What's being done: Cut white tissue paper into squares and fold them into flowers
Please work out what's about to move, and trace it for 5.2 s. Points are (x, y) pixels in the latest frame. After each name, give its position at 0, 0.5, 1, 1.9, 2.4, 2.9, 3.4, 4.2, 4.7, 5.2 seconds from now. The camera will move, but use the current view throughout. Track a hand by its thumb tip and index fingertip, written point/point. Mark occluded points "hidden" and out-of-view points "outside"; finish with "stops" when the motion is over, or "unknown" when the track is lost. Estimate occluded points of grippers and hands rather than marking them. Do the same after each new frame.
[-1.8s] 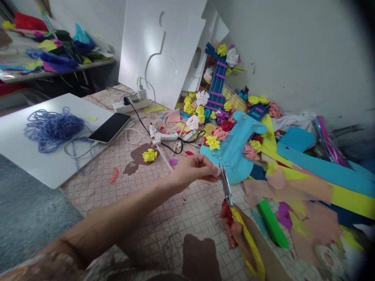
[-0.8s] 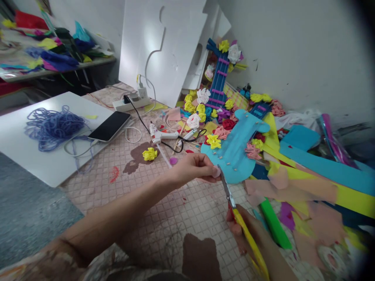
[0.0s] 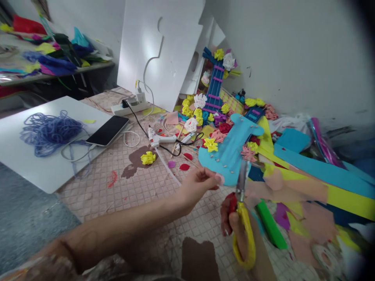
scissors with yellow and red handles: (240, 206) (254, 202) (243, 204) (224, 207) (223, 207) (224, 207) (224, 207) (256, 204) (250, 204) (250, 202)
small pale pink paper petal: (220, 180) (229, 198) (216, 173) (213, 170) (212, 170) (212, 170) (212, 169) (229, 202) (224, 201) (225, 201)
left hand: (225, 177)/(217, 181) (235, 200)/(226, 201) (221, 171)/(214, 174) (217, 168)/(211, 172) (217, 168)/(212, 172) (216, 168)/(212, 172) (217, 167)/(212, 171) (230, 206)/(238, 194) (229, 202)/(224, 202) (231, 200)/(221, 200)
right hand: (228, 211)/(223, 211) (229, 200)/(235, 202) unknown

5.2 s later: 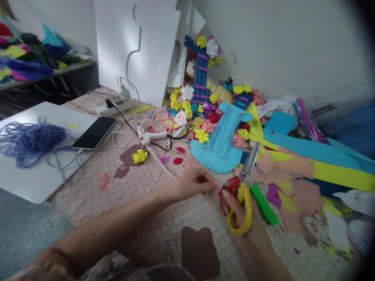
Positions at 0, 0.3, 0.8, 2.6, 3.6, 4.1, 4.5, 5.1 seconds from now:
scissors with yellow and red handles: (241, 187) (227, 193) hidden (221, 196) (224, 195) (226, 195) (241, 186) (225, 191)
small pale pink paper petal: (218, 188) (212, 170) (207, 162) (204, 161) (203, 165) (207, 166) (217, 184) (207, 163)
left hand: (222, 186)/(213, 188) (213, 167)/(209, 171) (209, 160)/(205, 165) (206, 158)/(204, 163) (208, 162)/(203, 165) (209, 164)/(205, 167) (219, 180)/(217, 185) (209, 161)/(205, 165)
right hand: (224, 192)/(225, 190) (219, 197)/(216, 198) unknown

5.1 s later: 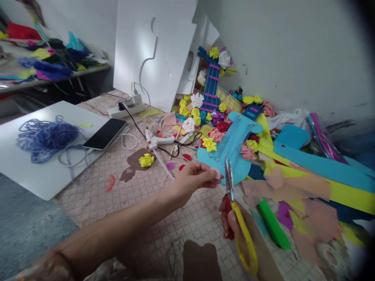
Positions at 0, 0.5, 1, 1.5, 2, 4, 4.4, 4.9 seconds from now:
scissors with yellow and red handles: (233, 205) (226, 206) (226, 207) (226, 206) (236, 206) (267, 215) (273, 220) (273, 220)
small pale pink paper petal: (217, 174) (213, 171) (213, 171) (213, 171) (196, 156) hidden hidden (131, 159)
left hand: (219, 173)/(214, 176) (216, 169)/(211, 172) (216, 168)/(210, 171) (216, 169)/(210, 172) (199, 156)/(194, 159) (182, 189)/(180, 190) (163, 183)/(162, 184) (132, 155)/(131, 161)
right hand: (224, 208)/(221, 214) (219, 206)/(218, 213) (217, 209)/(218, 215) (218, 212)/(218, 217) (232, 211)/(238, 208) (259, 215)/(263, 209) (195, 172)/(193, 168) (154, 144)/(149, 139)

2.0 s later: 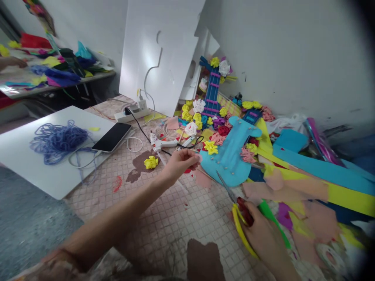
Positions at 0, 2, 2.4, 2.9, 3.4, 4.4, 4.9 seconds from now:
scissors with yellow and red handles: (237, 207) (267, 214) (272, 219) stops
small pale pink paper petal: (199, 158) hidden hidden (138, 160) (142, 161) hidden hidden
white hot glue gun: (162, 144) (162, 144) (162, 144) (162, 144) (161, 144) (251, 168) (246, 183)
left hand: (202, 158)/(197, 161) (186, 189)/(183, 191) (168, 183)/(167, 185) (139, 157)/(138, 163) (143, 157)/(141, 163) (174, 155)/(173, 157) (200, 158)/(201, 156)
right hand: (234, 211)/(239, 209) (259, 215)/(263, 209) (198, 174)/(195, 170) (159, 146)/(154, 142) (167, 144)/(160, 140) (235, 170)/(231, 171) (233, 189)/(232, 201)

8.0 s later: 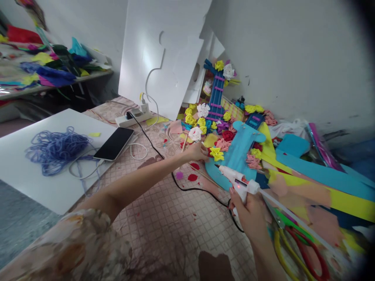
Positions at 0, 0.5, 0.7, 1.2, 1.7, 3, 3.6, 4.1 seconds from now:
white hot glue gun: (241, 183) (242, 183) (243, 183) (243, 183) (244, 185) (248, 185) stops
left hand: (209, 161)/(206, 152) (208, 162)/(207, 151) (208, 161)/(207, 151) (209, 161)/(208, 152) (179, 146)/(180, 148) (208, 165)/(204, 158) stops
right hand: (231, 190)/(232, 203) (232, 191)/(234, 204) (232, 192)/(234, 204) (232, 192)/(234, 202) (234, 192)/(234, 207) (237, 194)/(236, 208) stops

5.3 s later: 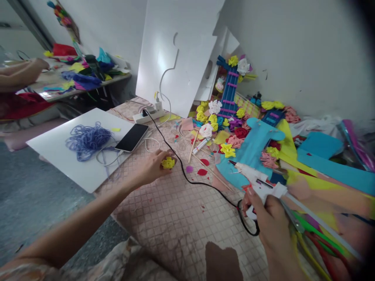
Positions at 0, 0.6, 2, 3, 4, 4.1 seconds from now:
white hot glue gun: (262, 185) (254, 196) (253, 191) (282, 189) stops
yellow paper flower: (168, 163) (207, 162) (208, 153) (224, 154) stops
left hand: (169, 171)/(172, 157) (207, 154)/(209, 163) (209, 151)/(211, 152) (222, 162)/(227, 150) (222, 162)/(225, 159) (222, 162)/(225, 159)
right hand: (248, 191)/(248, 203) (240, 202)/(238, 215) (243, 197)/(241, 208) (268, 194)/(255, 207) (268, 194)/(252, 196) (269, 194)/(252, 196)

